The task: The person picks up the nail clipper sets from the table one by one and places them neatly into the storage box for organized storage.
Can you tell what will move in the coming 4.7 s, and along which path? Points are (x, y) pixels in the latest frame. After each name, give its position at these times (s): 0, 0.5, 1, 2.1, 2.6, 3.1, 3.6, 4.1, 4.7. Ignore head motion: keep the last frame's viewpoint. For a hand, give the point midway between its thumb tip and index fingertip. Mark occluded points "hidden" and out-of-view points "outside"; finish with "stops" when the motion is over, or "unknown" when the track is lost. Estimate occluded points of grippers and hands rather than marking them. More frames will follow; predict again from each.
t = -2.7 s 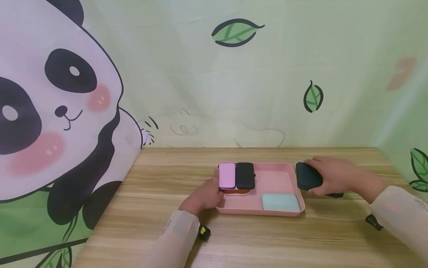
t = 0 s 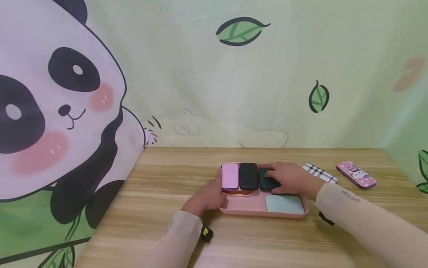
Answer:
pink cartoon nail clipper case: (356, 174) (356, 174) (356, 174) hidden (346, 169) (351, 171) (350, 171) (348, 168) (331, 162)
right hand: (261, 181) (262, 181) (268, 173) (315, 161) (332, 165) (337, 168) (336, 169) (333, 167) (315, 161)

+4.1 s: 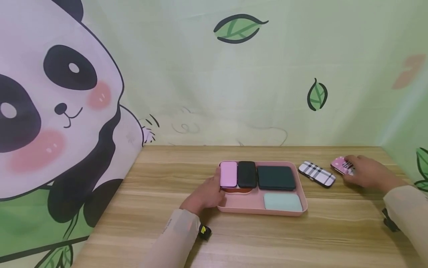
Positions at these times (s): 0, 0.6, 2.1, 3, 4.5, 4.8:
pink cartoon nail clipper case: (346, 167) (329, 161) (289, 175) (278, 194) (280, 200) (280, 200)
right hand: (332, 165) (314, 160) (278, 174) (267, 192) stops

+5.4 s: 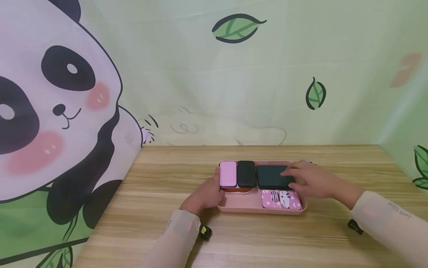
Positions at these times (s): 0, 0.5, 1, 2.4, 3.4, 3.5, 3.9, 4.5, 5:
plaid nail clipper case: (313, 171) (310, 170) (313, 170) (314, 172) (312, 163) (309, 162) (292, 165) (278, 170) (274, 172)
right hand: (277, 178) (293, 167) (301, 168) (301, 171) (299, 163) (297, 163) (282, 166) (270, 170) (266, 172)

